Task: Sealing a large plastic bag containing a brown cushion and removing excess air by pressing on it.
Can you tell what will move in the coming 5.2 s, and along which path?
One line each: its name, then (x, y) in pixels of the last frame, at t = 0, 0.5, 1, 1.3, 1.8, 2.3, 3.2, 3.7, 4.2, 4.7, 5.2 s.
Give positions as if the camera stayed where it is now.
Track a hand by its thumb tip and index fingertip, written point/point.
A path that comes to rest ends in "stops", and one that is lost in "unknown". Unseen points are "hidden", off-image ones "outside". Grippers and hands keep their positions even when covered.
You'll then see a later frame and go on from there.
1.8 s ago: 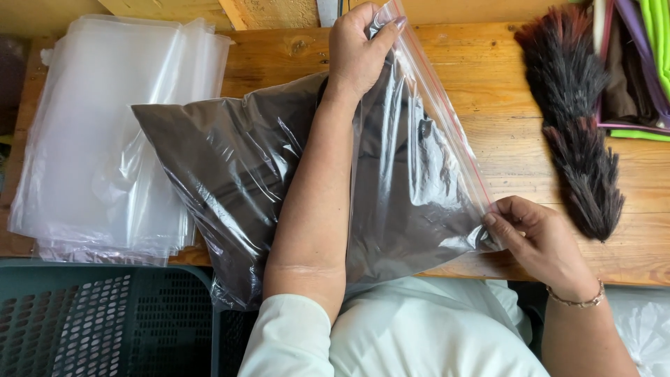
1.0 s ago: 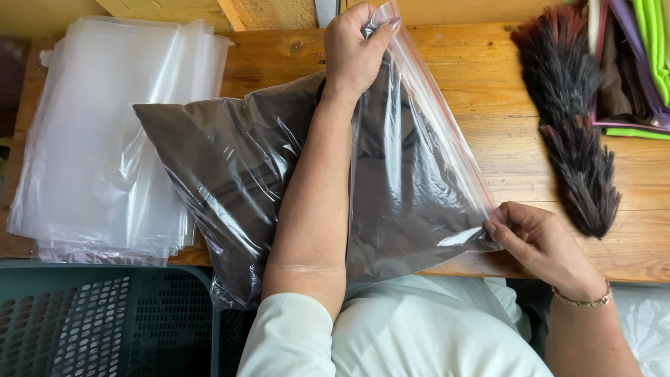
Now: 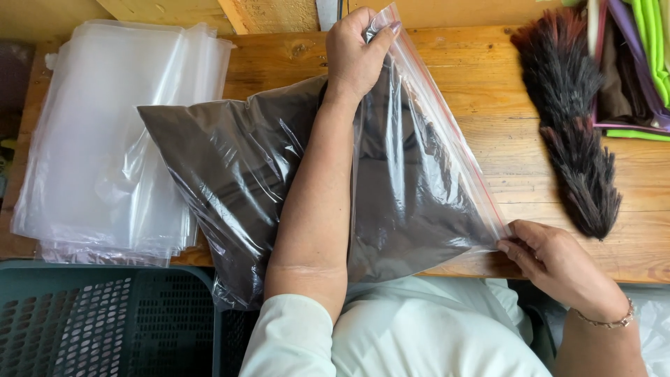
clear zip bag with brown cushion: (321, 181) (322, 181) (324, 180) (324, 181) (322, 180) (323, 182) (321, 182) (323, 181) (377, 168) (366, 164) (363, 152)
left hand: (396, 24)/(380, 45) (398, 23)/(384, 41) (398, 9)/(407, 18) (409, 13)/(398, 34) (402, 13)/(392, 35) (395, 13)/(387, 35) (393, 10)/(388, 28) (460, 38)/outside outside/(440, 28) (424, 131)/(412, 78) (426, 130)/(410, 80)
right hand: (504, 245)/(532, 258) (504, 249)/(533, 264) (459, 143)/(454, 139) (403, 40)/(409, 59) (433, 122)/(436, 134) (471, 209)/(478, 219) (500, 251)/(517, 263) (455, 209)/(466, 161) (509, 193)/(512, 149) (417, 159)/(425, 105) (416, 157)/(424, 105)

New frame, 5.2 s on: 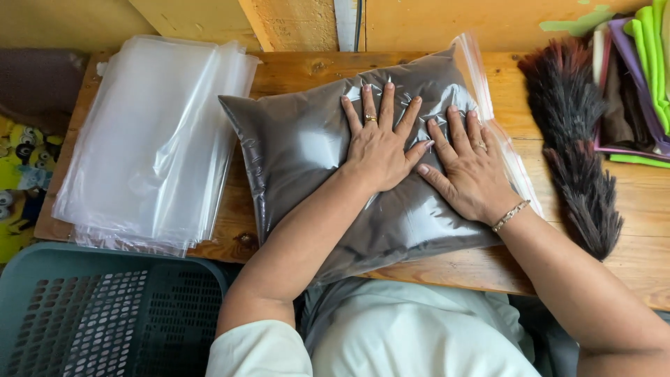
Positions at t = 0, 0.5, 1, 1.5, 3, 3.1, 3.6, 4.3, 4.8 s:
clear zip bag with brown cushion: (370, 163) (375, 169) (363, 176) (359, 175) (354, 174) (358, 171) (357, 174) (358, 174) (351, 175)
left hand: (429, 146)/(417, 100) (419, 144)/(410, 98) (475, 127)/(457, 141) (466, 135)/(461, 137) (473, 139)/(461, 151) (476, 134)/(466, 144) (474, 136)/(473, 106) (470, 131)/(468, 108) (470, 141)/(467, 110)
right hand: (418, 170)/(429, 122) (495, 123)/(490, 134) (472, 142)/(481, 153) (461, 146)/(467, 152) (478, 131)/(471, 133) (481, 131)/(473, 132) (493, 141)/(488, 137) (482, 153)/(485, 145) (436, 225)/(464, 168)

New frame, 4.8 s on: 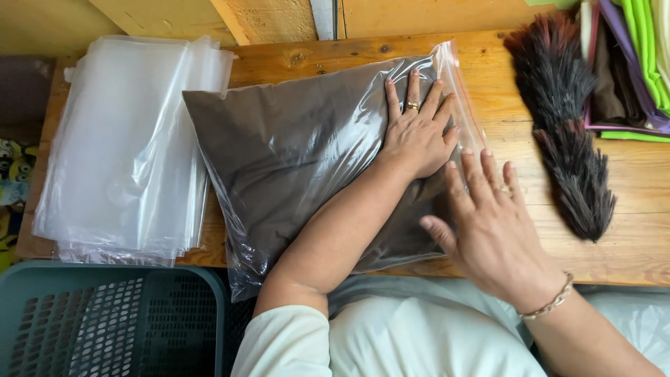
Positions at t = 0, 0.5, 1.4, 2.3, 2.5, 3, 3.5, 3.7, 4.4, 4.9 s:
left hand: (457, 127)/(453, 95) (461, 126)/(454, 95) (439, 97)/(433, 73) (403, 140)/(388, 92) (403, 141)/(387, 92) (401, 141)/(387, 95) (388, 142)/(386, 96) (380, 127)/(379, 90) (376, 129)/(373, 91) (339, 108)/(307, 80)
right hand: (425, 219)/(451, 158) (412, 226)/(444, 173) (414, 228)/(443, 174) (415, 229)/(445, 174) (415, 229)/(445, 174) (414, 211)/(437, 136) (382, 145)/(394, 101) stops

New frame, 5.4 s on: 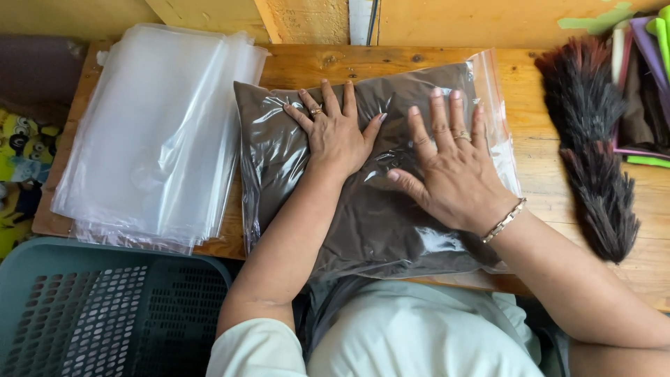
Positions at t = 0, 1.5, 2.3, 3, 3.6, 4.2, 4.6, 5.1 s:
left hand: (383, 117)/(347, 83) (427, 134)/(408, 99) (410, 141)/(401, 103) (480, 131)/(485, 88) (477, 137)/(479, 93) (477, 138)/(479, 93) (479, 139)/(482, 89) (481, 139)/(482, 85)
right hand: (385, 175)/(411, 112) (376, 197)/(387, 140) (376, 245)/(401, 179) (378, 244)/(402, 180) (505, 169)/(512, 139) (491, 114)/(496, 122) (491, 103)/(489, 103) (498, 107)/(501, 91)

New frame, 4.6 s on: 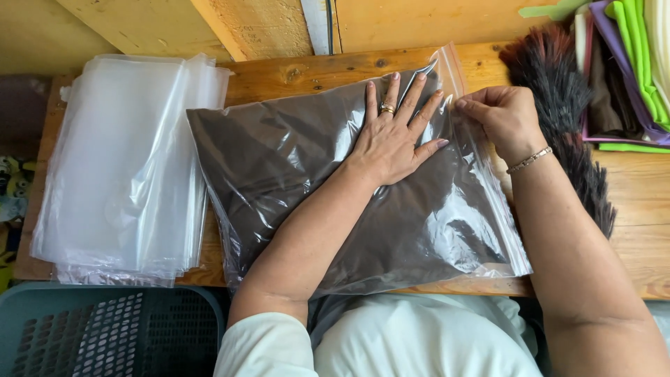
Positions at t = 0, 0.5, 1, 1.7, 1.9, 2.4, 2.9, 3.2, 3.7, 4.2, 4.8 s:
right hand: (455, 105)/(453, 105) (462, 109)/(464, 92) (459, 81)/(464, 101) (454, 86)/(458, 97) (454, 88)/(455, 102) (460, 92)/(462, 103) (455, 103)/(462, 115) (456, 95)/(457, 108) (453, 92)/(458, 102) (456, 96)/(460, 105) (460, 109)/(466, 125)

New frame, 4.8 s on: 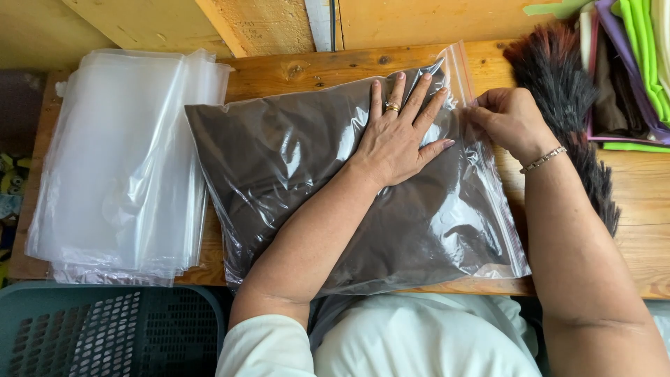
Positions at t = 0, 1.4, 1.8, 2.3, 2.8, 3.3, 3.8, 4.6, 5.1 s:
right hand: (464, 107)/(470, 122) (471, 141)/(485, 155) (475, 156)/(478, 166) (483, 169)/(485, 178) (474, 148)/(481, 158) (472, 134)/(480, 142) (463, 116)/(467, 127) (456, 97)/(454, 109) (462, 87)/(460, 96)

